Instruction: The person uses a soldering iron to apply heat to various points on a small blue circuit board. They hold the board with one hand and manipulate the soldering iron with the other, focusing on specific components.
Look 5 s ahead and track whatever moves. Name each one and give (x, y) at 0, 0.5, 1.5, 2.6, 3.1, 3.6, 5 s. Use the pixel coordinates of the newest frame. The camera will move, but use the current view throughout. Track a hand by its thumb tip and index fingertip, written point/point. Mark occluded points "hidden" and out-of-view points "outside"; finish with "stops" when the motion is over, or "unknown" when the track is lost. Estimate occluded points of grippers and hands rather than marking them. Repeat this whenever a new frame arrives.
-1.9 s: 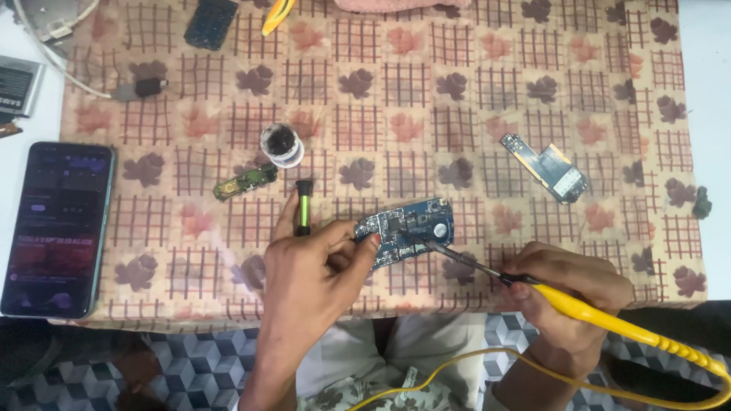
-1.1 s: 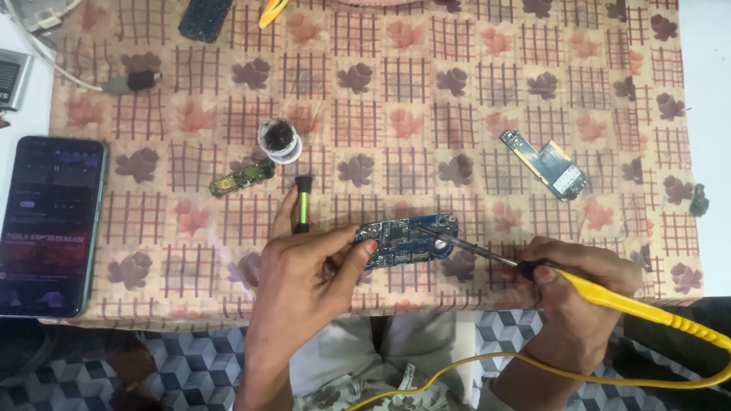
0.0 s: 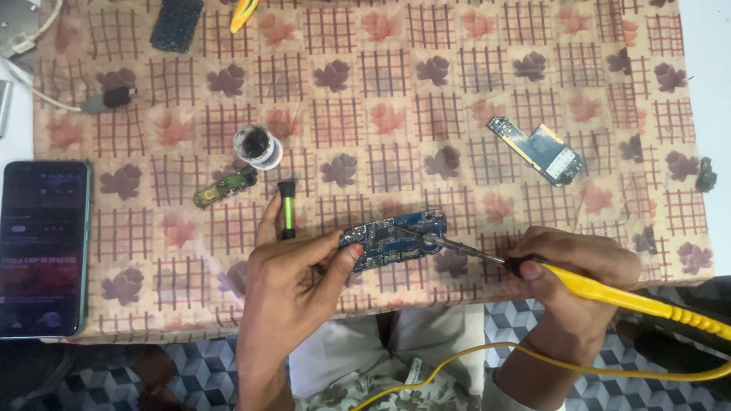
left hand: (354, 249)/(346, 233) (356, 252)/(347, 240) (356, 251)/(345, 238) (358, 254)/(349, 242) (358, 253)/(351, 242) (357, 253)/(352, 254) (359, 253)/(354, 244)

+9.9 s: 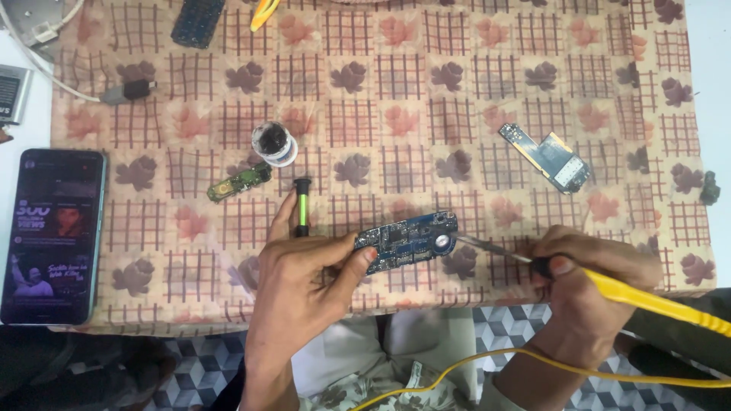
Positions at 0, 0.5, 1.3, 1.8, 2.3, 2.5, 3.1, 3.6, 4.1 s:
yellow soldering iron: (605, 287) (599, 288) (591, 290) (593, 290) (602, 287) (587, 291) (600, 287) (597, 287) (592, 287)
right hand: (558, 261)/(544, 252) (553, 262)/(539, 252) (549, 268)/(538, 252) (549, 268)/(537, 254) (554, 264)/(541, 256) (540, 275)/(535, 260) (553, 264)/(541, 256) stops

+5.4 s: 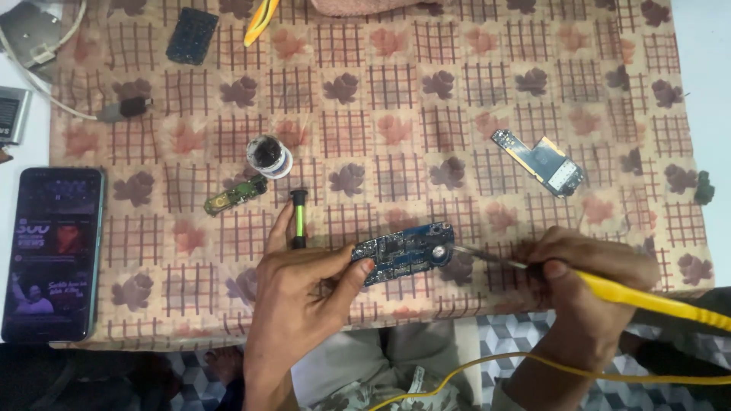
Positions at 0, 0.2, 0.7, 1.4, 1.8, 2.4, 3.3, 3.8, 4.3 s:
yellow soldering iron: (603, 289) (596, 291) (597, 292) (588, 292) (596, 285) (593, 290) (612, 286) (604, 290) (601, 292)
right hand: (549, 264)/(536, 255) (553, 267)/(539, 257) (552, 267)/(538, 257) (546, 268)/(532, 259) (544, 267)/(528, 254) (546, 266)/(533, 251) (564, 261)/(548, 257) (555, 271)/(541, 264) (557, 274)/(542, 262)

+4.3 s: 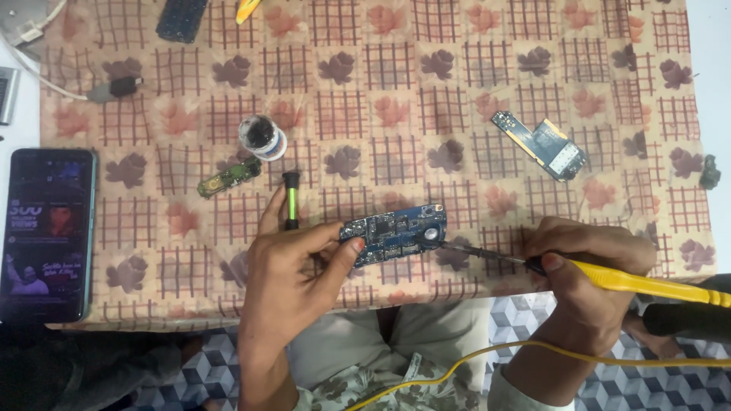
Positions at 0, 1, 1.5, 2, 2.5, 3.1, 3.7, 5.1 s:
yellow soldering iron: (602, 277) (591, 279) (598, 275) (592, 273) (587, 275) (564, 279) (585, 278) (571, 288)
right hand: (557, 258)/(543, 247) (542, 262)/(529, 253) (541, 257)/(530, 250) (541, 257)/(530, 245) (533, 255)/(526, 244) (508, 270)/(508, 258) (534, 259)/(527, 245) (512, 274)/(511, 257)

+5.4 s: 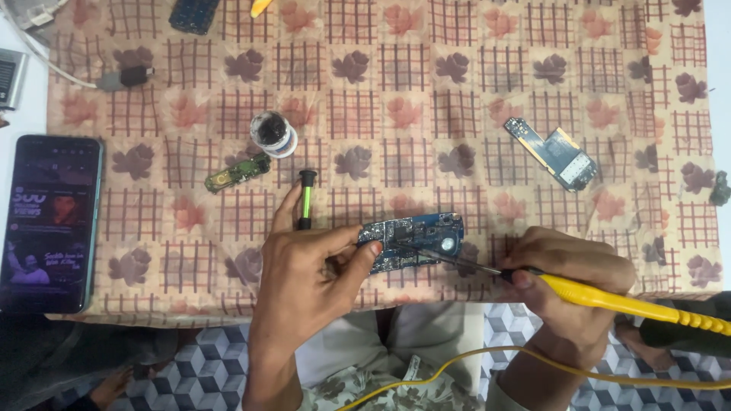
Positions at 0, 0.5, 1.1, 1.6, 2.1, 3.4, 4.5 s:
yellow soldering iron: (578, 293) (593, 293) (597, 293) (596, 301) (597, 299) (605, 290) (607, 293)
right hand: (522, 274)/(520, 257) (541, 275)/(537, 260) (545, 271)/(541, 255) (543, 276)/(542, 257) (553, 280)/(543, 264) (560, 261)/(543, 250) (564, 263)/(546, 253)

